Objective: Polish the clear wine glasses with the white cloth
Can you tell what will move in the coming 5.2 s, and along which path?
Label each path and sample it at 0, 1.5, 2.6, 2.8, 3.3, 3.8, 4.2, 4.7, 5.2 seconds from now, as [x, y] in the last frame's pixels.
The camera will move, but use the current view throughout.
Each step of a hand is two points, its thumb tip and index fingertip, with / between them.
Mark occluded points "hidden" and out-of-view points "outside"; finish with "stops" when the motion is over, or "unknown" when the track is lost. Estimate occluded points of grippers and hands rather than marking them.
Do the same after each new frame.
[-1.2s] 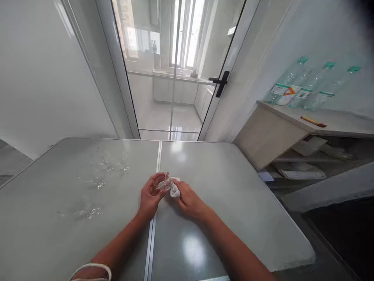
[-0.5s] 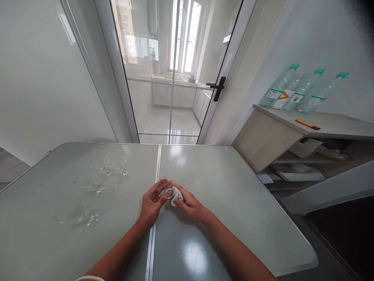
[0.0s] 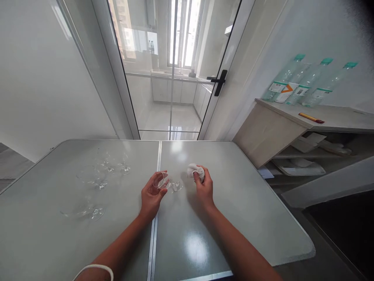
white cloth: [196, 172] [185, 181] hidden hidden hidden hidden hidden [187, 188] [187, 189]
clear wine glass: [167, 183] [174, 191] [167, 185] [170, 186] [192, 169] [214, 162] stops
clear wine glass: [85, 211] [85, 211] [85, 211] [85, 211] [85, 211] [85, 211] [85, 211] [80, 210] [144, 185]
left hand: [167, 188]/[162, 173] [175, 199]/[172, 181] [174, 192]/[168, 176] [175, 192]/[169, 176] [163, 186]/[152, 183] [97, 229]/[75, 245] [99, 214]/[66, 218] [102, 204]/[89, 204] [150, 187]/[145, 178]
right hand: [194, 174]/[192, 170] [180, 186]/[180, 183] [185, 208]/[168, 200] [185, 208]/[170, 200] [199, 191]/[189, 175] [215, 178]/[208, 169] [218, 176]/[212, 169] [189, 185]/[187, 188] [187, 180]/[185, 183]

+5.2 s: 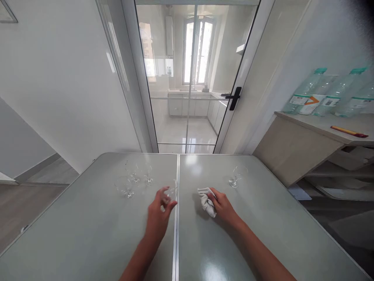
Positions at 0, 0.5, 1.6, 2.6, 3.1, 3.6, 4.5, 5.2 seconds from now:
white cloth: [207, 203] [213, 194] [200, 188] [207, 208] [211, 215] [206, 214] [213, 215] [219, 187]
clear wine glass: [169, 195] [192, 195] [196, 203] [201, 211] [203, 212] [203, 217] [205, 211] [199, 199]
left hand: [173, 198]/[168, 189] [192, 202]/[189, 186] [200, 212]/[201, 206] [203, 215]/[196, 220] [198, 219]/[201, 208] [201, 221]/[191, 224] [208, 222]/[203, 224] [195, 207]/[193, 192]
right hand: [207, 193]/[204, 196] [221, 182]/[218, 194] [205, 202]/[199, 195] [210, 213]/[205, 204] [207, 194]/[200, 197] [204, 231]/[197, 216] [211, 197]/[201, 195] [227, 187]/[229, 181]

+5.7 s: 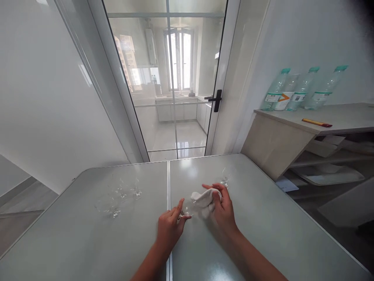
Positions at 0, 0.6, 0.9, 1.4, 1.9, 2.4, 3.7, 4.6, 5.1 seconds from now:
white cloth: [205, 200] [195, 200] [196, 211] [199, 213] [204, 217] [203, 209] [215, 187] [200, 199] [217, 189]
clear wine glass: [188, 208] [188, 209] [194, 216] [197, 223] [199, 221] [198, 228] [192, 206] [189, 206] [184, 202]
left hand: [185, 213]/[184, 199] [185, 215]/[185, 200] [191, 225]/[193, 207] [201, 232]/[197, 236] [198, 232]/[198, 230] [196, 229]/[182, 235] [188, 210]/[191, 212] [187, 214]/[187, 207] [183, 211]/[185, 208]
right hand: [216, 190]/[211, 185] [197, 206]/[193, 193] [198, 214]/[191, 197] [199, 214]/[193, 213] [202, 198]/[195, 204] [199, 229]/[196, 224] [208, 198]/[203, 196] [200, 208]/[206, 187] [215, 194]/[218, 188]

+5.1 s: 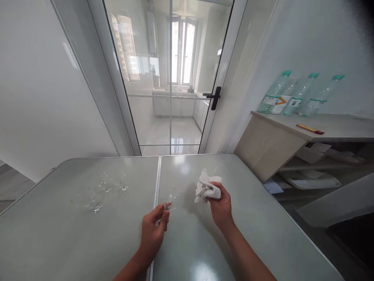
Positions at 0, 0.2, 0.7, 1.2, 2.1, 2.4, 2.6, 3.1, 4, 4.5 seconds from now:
white cloth: [206, 188] [192, 202] [190, 200] [188, 203] [179, 214] [181, 216] [182, 251] [175, 224] [180, 218] [185, 210]
clear wine glass: [171, 199] [182, 205] [186, 206] [184, 212] [168, 213] [170, 209] [172, 218] [169, 208] [168, 206] [172, 211]
left hand: [170, 209]/[173, 205] [178, 216]/[181, 222] [183, 218]/[181, 226] [184, 217]/[186, 231] [172, 209]/[167, 195] [176, 215]/[172, 197] [168, 228]/[177, 203] [164, 212]/[167, 194] [164, 212]/[164, 193] [173, 222]/[169, 199]
right hand: [204, 192]/[207, 186] [196, 216]/[198, 206] [184, 204]/[190, 194] [180, 210]/[184, 193] [173, 218]/[172, 217] [172, 223]/[171, 217] [180, 240]/[178, 231] [174, 216]/[177, 222] [174, 218]/[173, 223] [178, 203]/[174, 208]

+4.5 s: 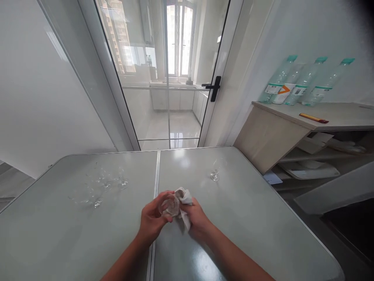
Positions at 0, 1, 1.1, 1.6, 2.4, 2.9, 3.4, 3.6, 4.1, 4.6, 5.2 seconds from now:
white cloth: [184, 205] [174, 229] [175, 229] [194, 195] [196, 195] [175, 212] [177, 207] [178, 205] [198, 249] [224, 213] [204, 221]
clear wine glass: [170, 206] [170, 197] [171, 198] [198, 176] [195, 172] stops
clear wine glass: [122, 177] [122, 177] [122, 177] [122, 177] [122, 177] [122, 177] [127, 187] [145, 191] [161, 205] [178, 212] [192, 225]
left hand: [172, 216]/[168, 194] [173, 206]/[165, 187] [175, 205]/[167, 186] [153, 192]/[161, 192] [135, 191]/[134, 185] [130, 184]/[116, 173] [132, 185]/[125, 180] [146, 189]/[135, 179] [162, 198]/[163, 185] [180, 220]/[183, 197] [193, 240]/[189, 219]
right hand: [177, 198]/[173, 203] [183, 233]/[168, 212] [184, 233]/[170, 212] [202, 200]/[194, 182] [202, 199]/[194, 184] [183, 216]/[170, 198] unknown

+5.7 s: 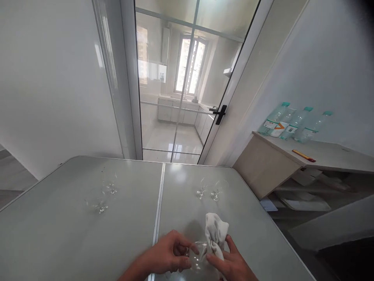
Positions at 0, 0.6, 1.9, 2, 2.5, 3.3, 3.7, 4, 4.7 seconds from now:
white cloth: [216, 236] [211, 234] [207, 249] [207, 243] [204, 253] [205, 262] [212, 260] [207, 260] hidden
clear wine glass: [198, 254] [196, 245] [198, 249] [198, 250] [195, 255] [193, 275] [202, 264] [197, 274] outside
left hand: [194, 265]/[197, 254] [192, 260]/[196, 248] [190, 256]/[198, 242] [194, 262]/[196, 255] [191, 264]/[193, 252] [189, 277]/[179, 275] [193, 268]/[201, 253] [195, 280]/[185, 280] outside
right hand: [215, 274]/[206, 255] [221, 251]/[216, 251] [214, 242]/[204, 229] [211, 250]/[203, 231] [208, 259]/[196, 245] outside [212, 241]/[205, 248] outside/[195, 272] unknown

